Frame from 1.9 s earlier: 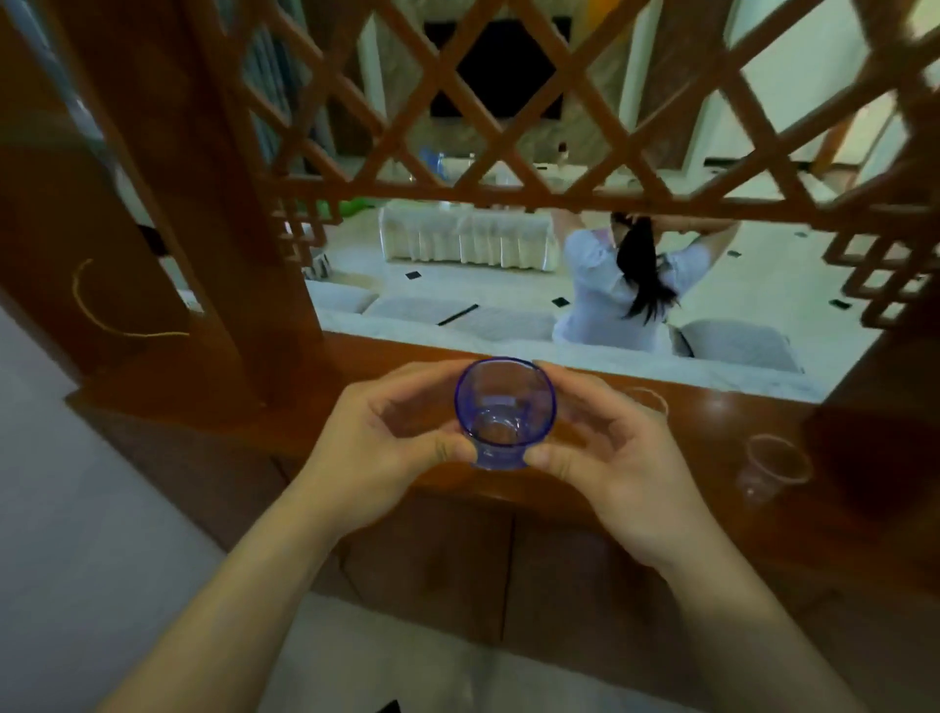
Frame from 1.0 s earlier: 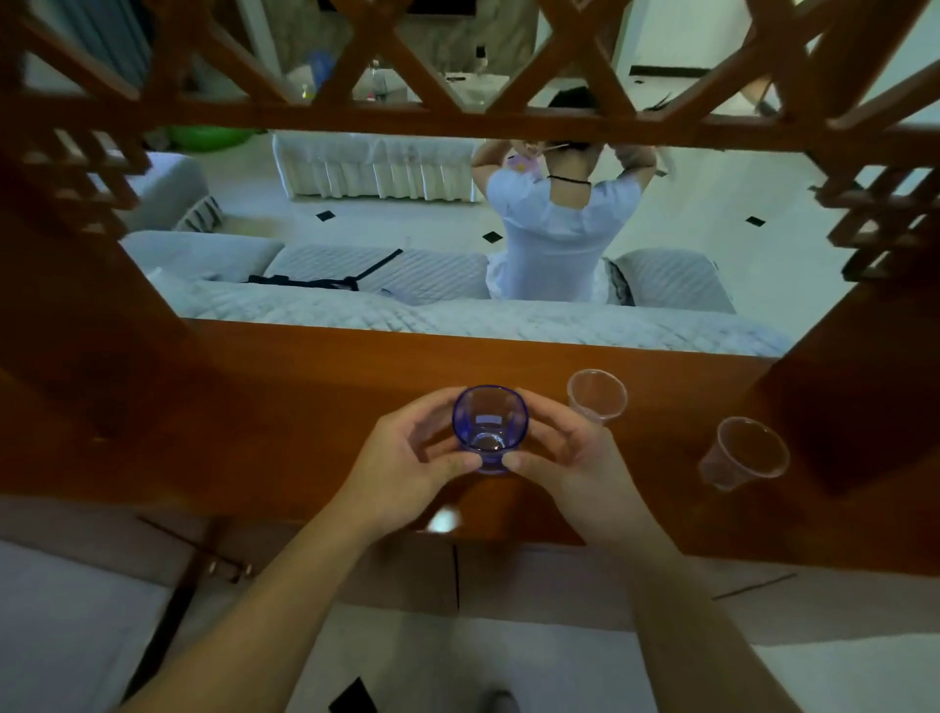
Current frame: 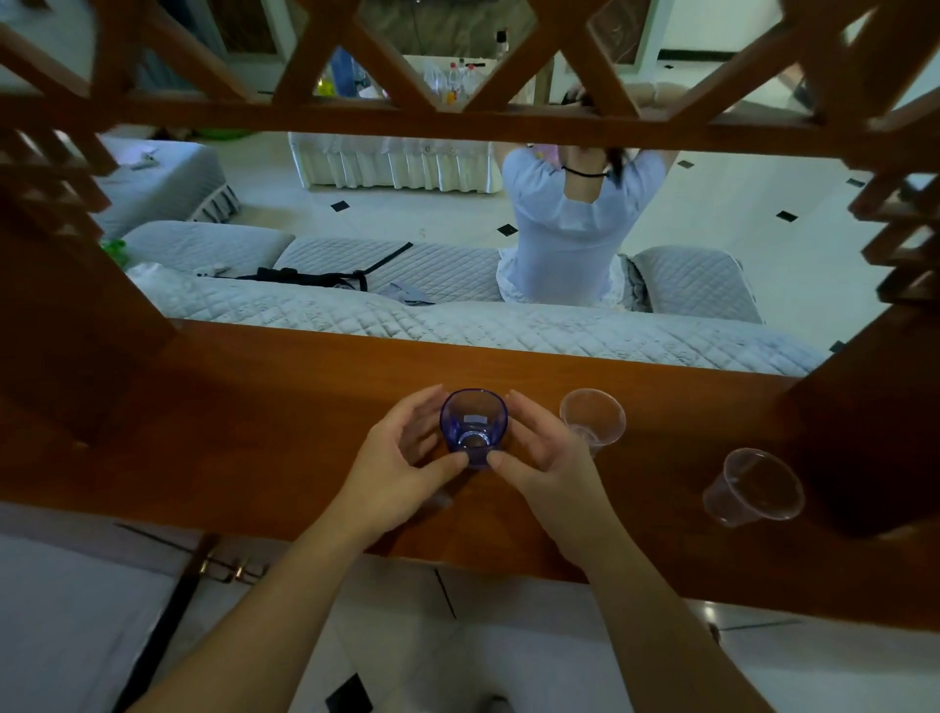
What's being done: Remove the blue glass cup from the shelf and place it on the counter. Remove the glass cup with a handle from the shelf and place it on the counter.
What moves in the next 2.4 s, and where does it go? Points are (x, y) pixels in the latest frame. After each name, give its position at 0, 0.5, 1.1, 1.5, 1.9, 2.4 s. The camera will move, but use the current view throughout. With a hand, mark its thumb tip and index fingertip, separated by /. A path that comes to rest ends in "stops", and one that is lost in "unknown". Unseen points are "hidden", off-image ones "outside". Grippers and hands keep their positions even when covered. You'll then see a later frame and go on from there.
blue glass cup: (474, 425) (477, 449) (477, 449) (477, 449) (477, 449) hidden
left hand: (464, 465)/(444, 389) (401, 490)/(400, 435) outside/(523, 681) unknown
right hand: (495, 466)/(511, 400) (502, 527)/(531, 454) outside/(807, 712) unknown

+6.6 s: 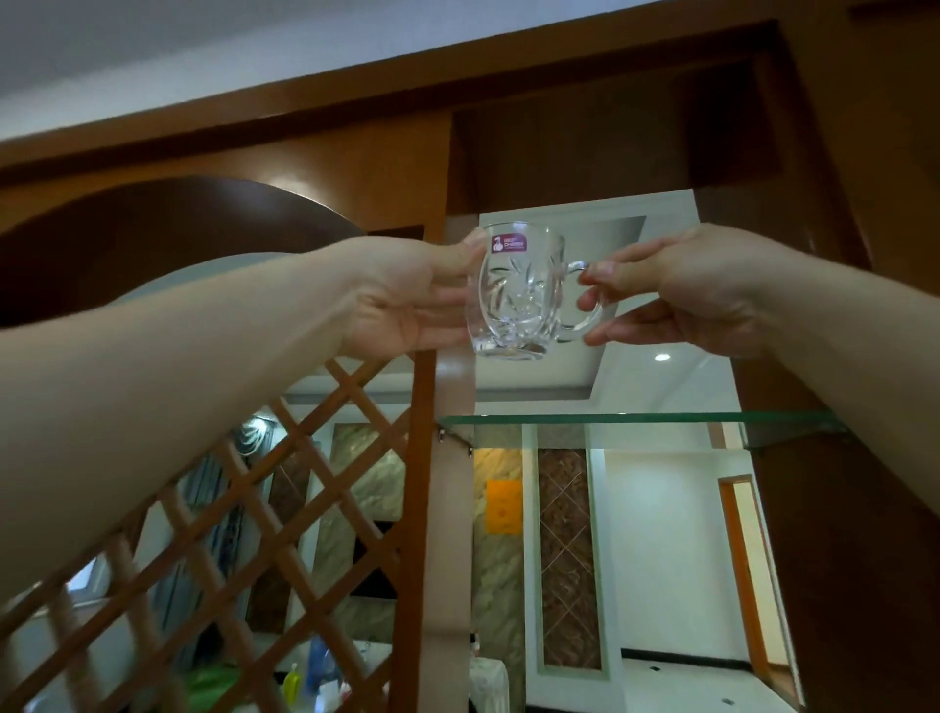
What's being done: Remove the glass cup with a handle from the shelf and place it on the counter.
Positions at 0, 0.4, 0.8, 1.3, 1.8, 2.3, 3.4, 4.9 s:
clear glass mug with handle: (517, 291) (289, 375) outside outside outside outside outside outside
right hand: (591, 276)/(578, 288) (376, 346)/(375, 353) (70, 675)/(68, 660) outside outside outside outside outside

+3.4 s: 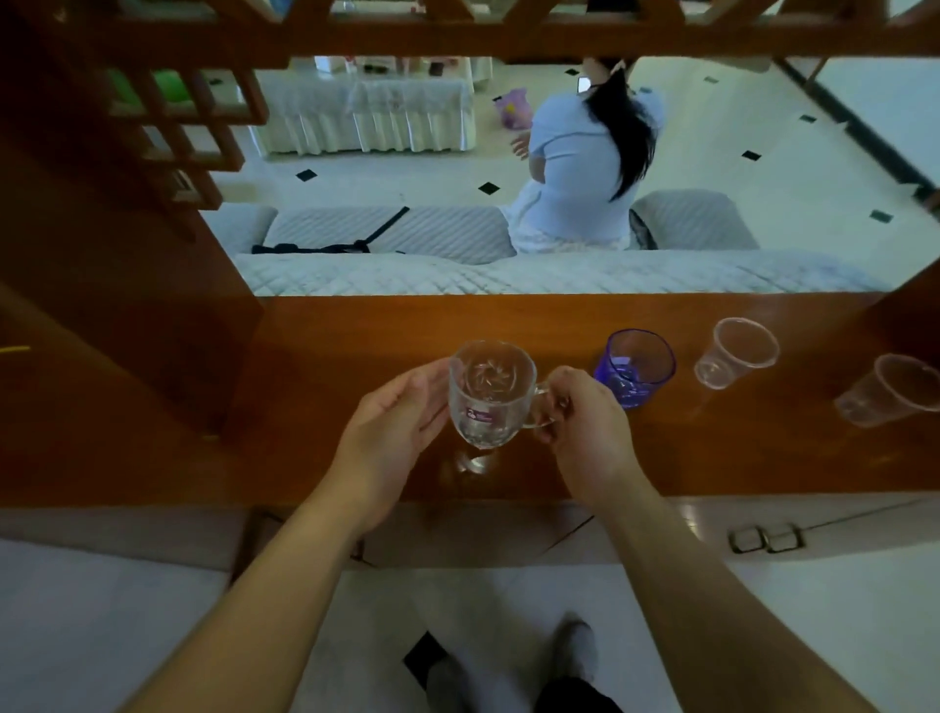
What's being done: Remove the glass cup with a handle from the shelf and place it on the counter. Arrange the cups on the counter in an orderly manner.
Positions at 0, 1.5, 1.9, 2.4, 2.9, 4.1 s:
clear glass mug with handle: (492, 393) (478, 383) (472, 383) (405, 361) (289, 343) (284, 350)
left hand: (422, 374)/(454, 362) (492, 408)/(441, 343) (513, 412)/(452, 355) (445, 388)/(379, 340) (320, 363)/(260, 319) (374, 330)/(337, 282)
right hand: (548, 386)/(557, 409) (549, 380)/(530, 371) (555, 372)/(532, 362) (510, 360)/(491, 346) (412, 332)/(396, 323) (483, 316)/(474, 298)

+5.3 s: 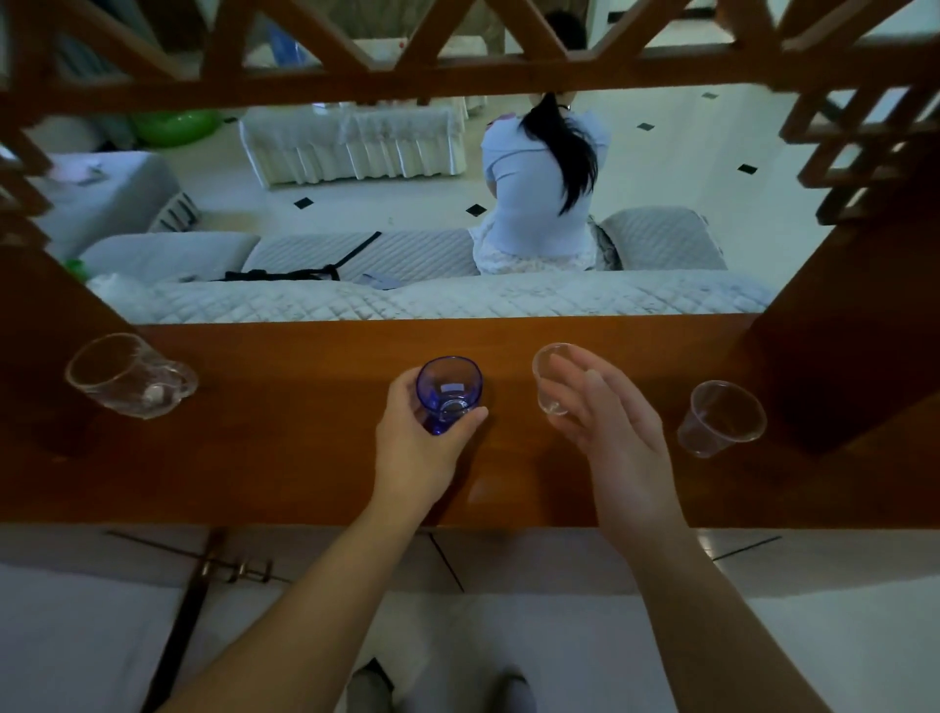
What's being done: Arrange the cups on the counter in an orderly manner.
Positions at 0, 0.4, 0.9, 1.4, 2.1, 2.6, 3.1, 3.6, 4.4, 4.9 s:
blue glass cup: (448, 393) (383, 385) (259, 374) (244, 378) stops
clear plastic cup: (555, 376) (555, 376) (555, 376) (555, 376) (555, 376) (555, 376) (559, 378) (548, 375) (351, 361) (349, 370)
left hand: (486, 415)/(432, 370) (418, 407)/(361, 363) (283, 388)/(232, 349) (262, 393)/(218, 353) (264, 392)/(213, 345) (362, 344)/(345, 300) (598, 408)/(535, 327) (580, 388)/(530, 338) (379, 365)/(327, 331) (371, 382)/(326, 345)
right hand: (590, 374)/(565, 347) (505, 374)/(485, 350) (356, 370)/(342, 351) (310, 368)/(300, 347) (315, 365)/(306, 345) (420, 349)/(425, 321) (658, 405)/(657, 371) (657, 406)/(646, 380) (456, 378)/(446, 357) (430, 379)/(422, 357)

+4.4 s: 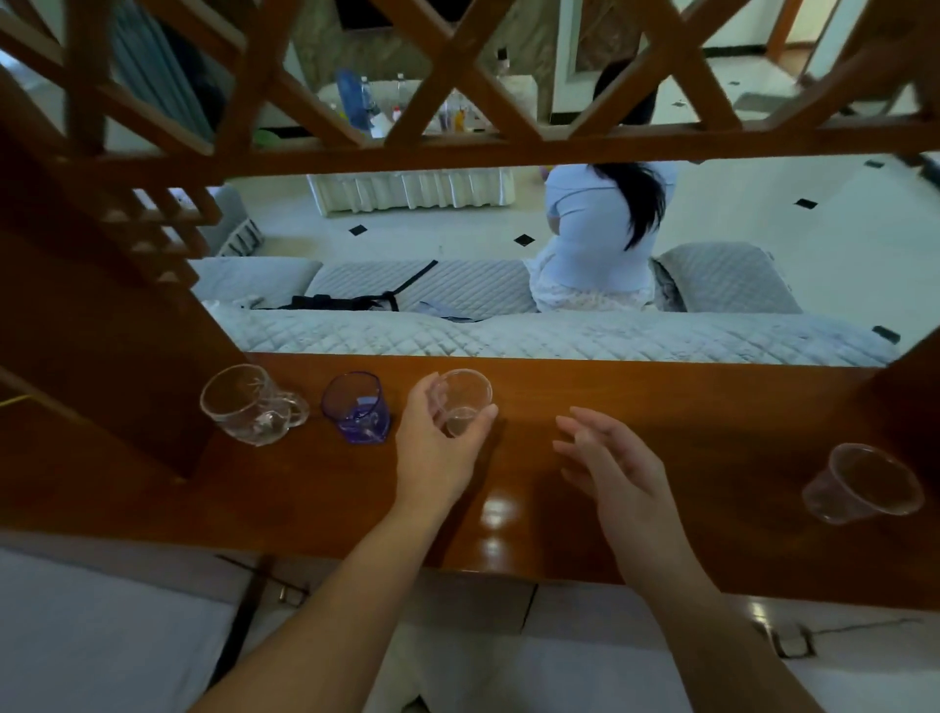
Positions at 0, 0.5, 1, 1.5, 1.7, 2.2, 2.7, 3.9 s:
clear plastic cup: (861, 484) (861, 484) (861, 484) (861, 484) (861, 484) (814, 468) (604, 425) (567, 414)
left hand: (493, 408)/(438, 370) (482, 424)/(434, 383) (497, 425)/(425, 364) (623, 411)/(623, 392) (660, 418)/(661, 404) (615, 425)/(620, 412) (445, 445)/(460, 434) (397, 464)/(409, 447)
right hand: (584, 428)/(571, 406) (554, 427)/(545, 404) (567, 430)/(553, 407) (824, 451)/(930, 403) (820, 495)/(939, 453) (804, 469)/(866, 446) (583, 444)/(630, 388) (546, 429)/(591, 372)

